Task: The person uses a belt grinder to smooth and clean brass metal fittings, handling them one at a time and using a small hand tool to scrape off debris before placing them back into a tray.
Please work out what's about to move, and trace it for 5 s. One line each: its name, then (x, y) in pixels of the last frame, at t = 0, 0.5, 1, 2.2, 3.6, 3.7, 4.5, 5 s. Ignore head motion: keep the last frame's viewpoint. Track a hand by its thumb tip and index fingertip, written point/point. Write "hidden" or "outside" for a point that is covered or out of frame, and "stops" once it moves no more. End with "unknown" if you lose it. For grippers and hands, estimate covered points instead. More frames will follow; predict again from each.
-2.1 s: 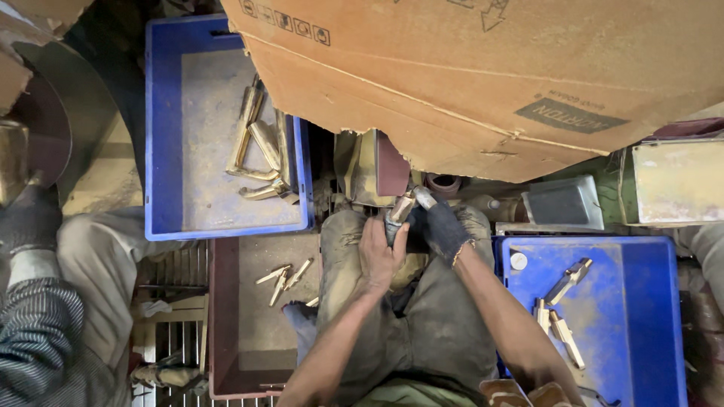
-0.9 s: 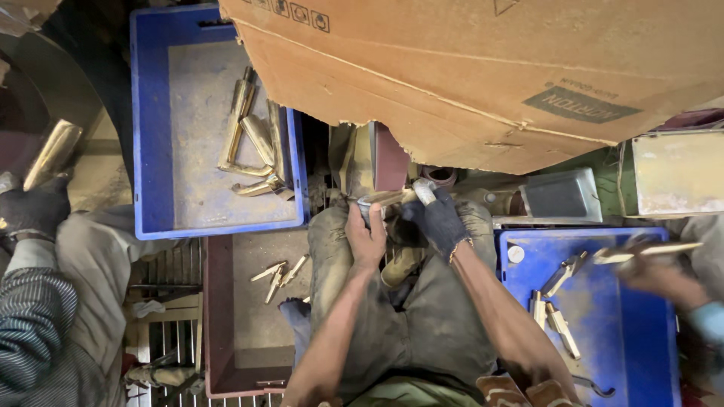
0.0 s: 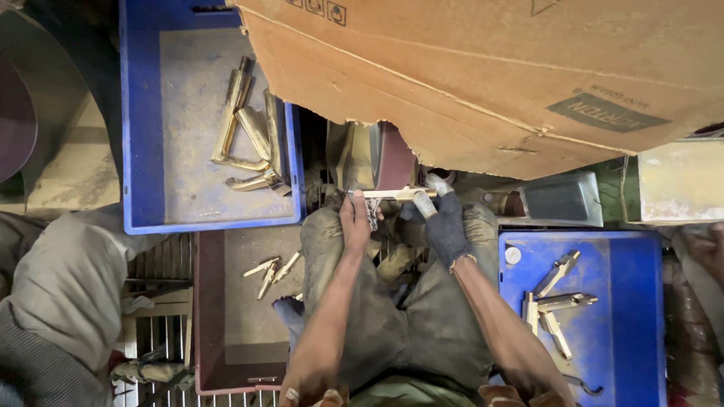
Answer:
brass faucet fitting: (394, 194) (398, 196) (405, 231) (412, 219) (413, 200) (413, 198) (412, 198) (409, 203)
worn gray cloth pad: (371, 211) (374, 209) (386, 244) (379, 231) (394, 217) (395, 215) (393, 217) (391, 222)
left hand: (358, 192)/(371, 198) (361, 186)/(374, 196) (372, 222)/(388, 220) (379, 234)/(383, 216) (383, 200)/(391, 205) (383, 200)/(392, 203) (383, 203)/(391, 204) (379, 207)/(388, 211)
right hand: (420, 196)/(426, 180) (411, 200)/(421, 187) (415, 242)/(428, 222) (440, 232)/(442, 207) (431, 197)/(426, 197) (432, 197)/(429, 195) (433, 192)/(430, 193) (429, 197)/(425, 198)

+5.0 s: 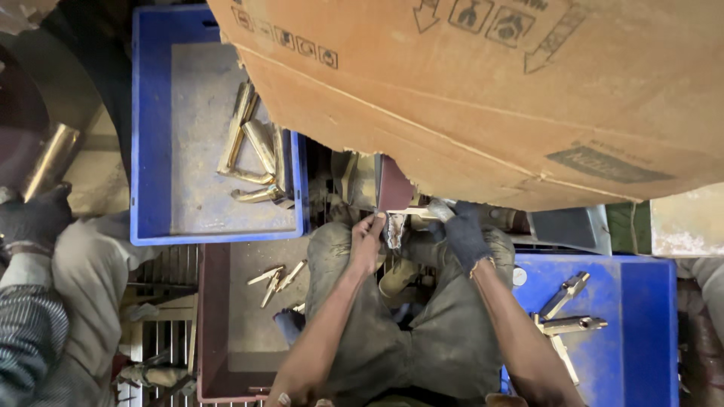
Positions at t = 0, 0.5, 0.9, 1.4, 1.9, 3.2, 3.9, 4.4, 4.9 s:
brass faucet fitting: (413, 211) (409, 210) (411, 211) (408, 210) (400, 211) (406, 253) (260, 283) (270, 284) (270, 284)
brass faucet fitting: hidden hidden hidden hidden hidden (523, 360) (523, 360) (527, 371) (517, 305)
worn gray cloth pad: (394, 230) (392, 229) (388, 228) (385, 227) (382, 229) (371, 244) (226, 307) (270, 280) (391, 267)
left hand: (382, 214)/(392, 218) (382, 217)/(392, 216) (377, 213)/(386, 216) (372, 213)/(383, 219) (369, 219)/(379, 217) (367, 250)/(382, 242) (234, 292)/(234, 291) (269, 275)/(274, 274) (384, 266)/(385, 260)
right hand: (432, 206)/(429, 207) (439, 206)/(436, 200) (427, 203)/(424, 202) (422, 202)/(422, 207) (426, 205)/(424, 203) (419, 295)/(430, 266) (528, 330)/(530, 317) (542, 331)/(543, 325) (540, 307)/(516, 294)

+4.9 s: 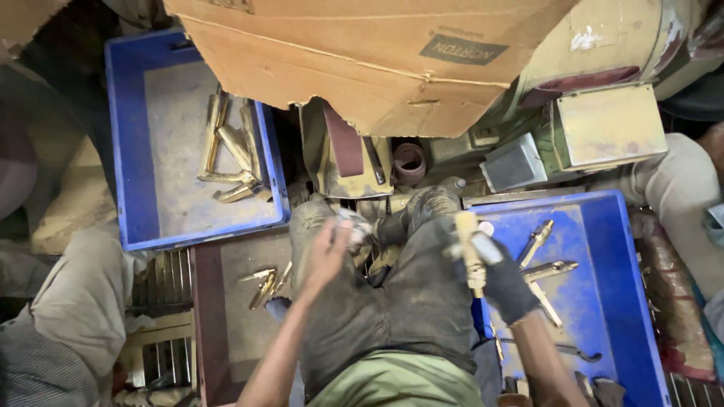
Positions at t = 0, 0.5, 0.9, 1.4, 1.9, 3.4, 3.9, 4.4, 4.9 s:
brass faucet fitting: (471, 252) (385, 240) (366, 219) (358, 203) (359, 197) (358, 187) stops
worn gray cloth pad: (353, 230) (343, 226) (328, 218) (323, 207) (335, 210) (331, 196) (331, 198) (336, 199) (339, 201)
left hand: (346, 227)/(348, 226) (352, 224)/(354, 226) (330, 220)/(335, 211) (332, 209)/(327, 194) (347, 207)/(335, 197) (341, 188)/(335, 189) (332, 186)/(333, 189) (324, 182)/(336, 188) (321, 182)/(337, 190)
right hand: (481, 239)/(463, 236) (392, 233)/(384, 220) (390, 207)/(382, 204) (385, 181)/(376, 173) (371, 193)/(368, 187) (377, 170)/(372, 176) (382, 172)/(376, 177) (386, 175)/(383, 173) (386, 179)/(391, 171)

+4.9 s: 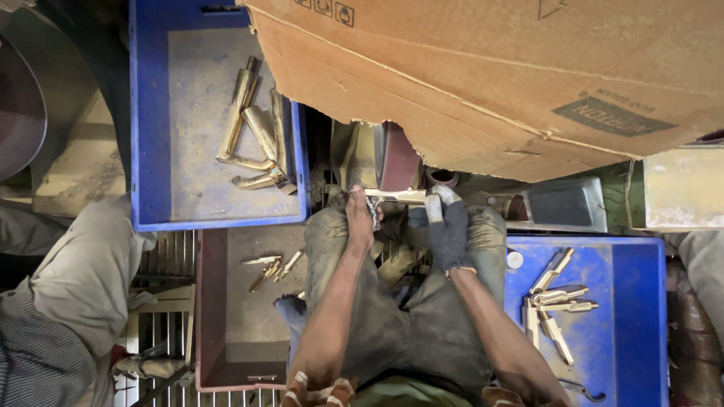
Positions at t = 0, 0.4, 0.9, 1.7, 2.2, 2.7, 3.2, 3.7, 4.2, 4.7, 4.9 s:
brass faucet fitting: (397, 196) (398, 196) (410, 227) (412, 220) (414, 200) (402, 193) (414, 197) (415, 210) (412, 203) (414, 197) (415, 196)
worn gray cloth pad: (372, 209) (374, 207) (384, 236) (379, 231) (398, 217) (385, 211) (397, 213) (390, 223) (396, 219) (395, 213) (394, 212)
left hand: (356, 186)/(371, 195) (361, 184)/(374, 194) (373, 211)/(390, 213) (386, 230)/(388, 211) (388, 198)/(399, 206) (373, 195)/(384, 199) (387, 195)/(397, 198) (388, 218)/(395, 207) (387, 206)/(396, 198) (385, 196)/(394, 197) (383, 194)/(391, 196)
right hand: (433, 197)/(438, 189) (424, 200)/(433, 189) (436, 239)/(444, 220) (439, 234)/(442, 209) (434, 205)/(436, 197) (417, 196)/(420, 187) (433, 199)/(435, 191) (444, 219)/(443, 205) (433, 208)/(433, 204) (432, 195)/(429, 194) (431, 191)/(426, 192)

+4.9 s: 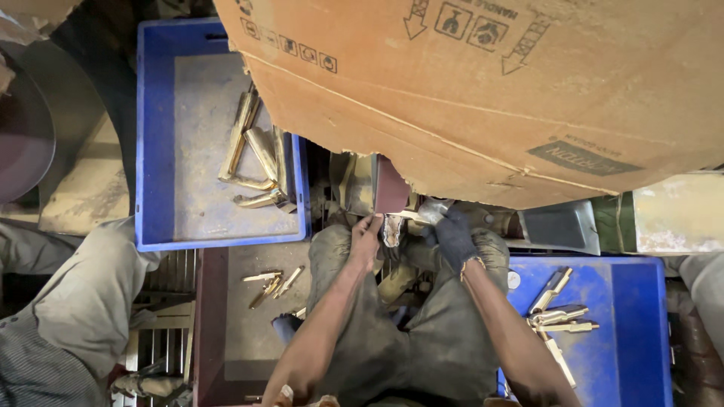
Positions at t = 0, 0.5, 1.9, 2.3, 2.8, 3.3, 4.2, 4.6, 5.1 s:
brass faucet fitting: (411, 215) (411, 218) (398, 213) (396, 219) (395, 216) (388, 217) (310, 277) (278, 314) hidden
brass faucet fitting: hidden hidden hidden hidden hidden hidden outside (536, 404) (578, 352)
worn gray cloth pad: (391, 231) (395, 236) (384, 233) (379, 234) (376, 232) (376, 236) (267, 265) (282, 263) (298, 261)
left hand: (380, 214)/(388, 215) (385, 223)/(393, 218) (372, 222)/(381, 220) (367, 220)/(376, 223) (363, 217)/(371, 220) (361, 225)/(369, 223) (276, 273)/(280, 267) (239, 308)/(250, 308) (292, 261)/(299, 262)
right hand: (426, 211)/(421, 212) (434, 217)/(434, 211) (424, 212)/(421, 208) (413, 211)/(411, 210) (407, 205)/(409, 215) (411, 210)/(408, 209) (517, 294)/(522, 281) (530, 364)/(530, 350) (584, 346)/(567, 333)

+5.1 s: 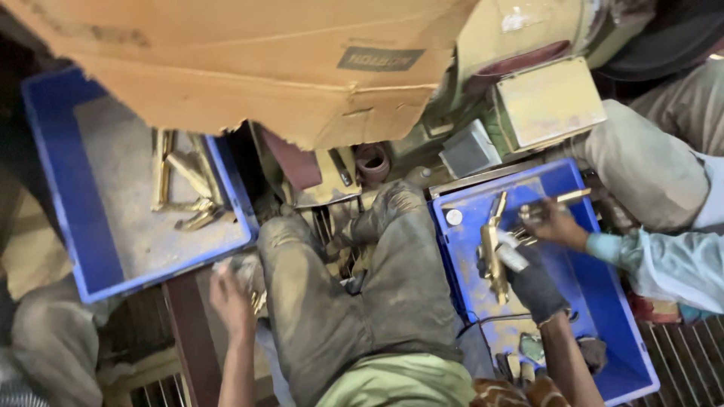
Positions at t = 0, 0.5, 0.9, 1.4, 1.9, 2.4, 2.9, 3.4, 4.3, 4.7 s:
brass faucet fitting: (494, 260) (364, 267) (317, 239) (302, 208) (302, 202) (304, 198) (305, 197) (303, 196) (307, 198) (326, 224)
worn gray cloth pad: (235, 269) (331, 245) (292, 257) (287, 228) (297, 223) (293, 220) (286, 216) (289, 215) (304, 216) (321, 243)
left hand: (228, 270)/(238, 270) (329, 244)/(336, 248) (280, 248)/(301, 245) (293, 229)/(285, 217) (305, 219)/(290, 211) (297, 213)/(290, 212) (287, 209)/(288, 212) (277, 206)/(291, 208) (288, 202)/(301, 205) (305, 225)/(322, 222)
right hand: (501, 255)/(487, 250) (372, 252)/(355, 248) (355, 220)/(347, 211) (336, 189)/(331, 187) (330, 186)/(324, 190) (329, 182)/(327, 191) (337, 182)/(334, 184) (336, 184)/(334, 181) (330, 194)/(335, 183) (342, 230)/(345, 206)

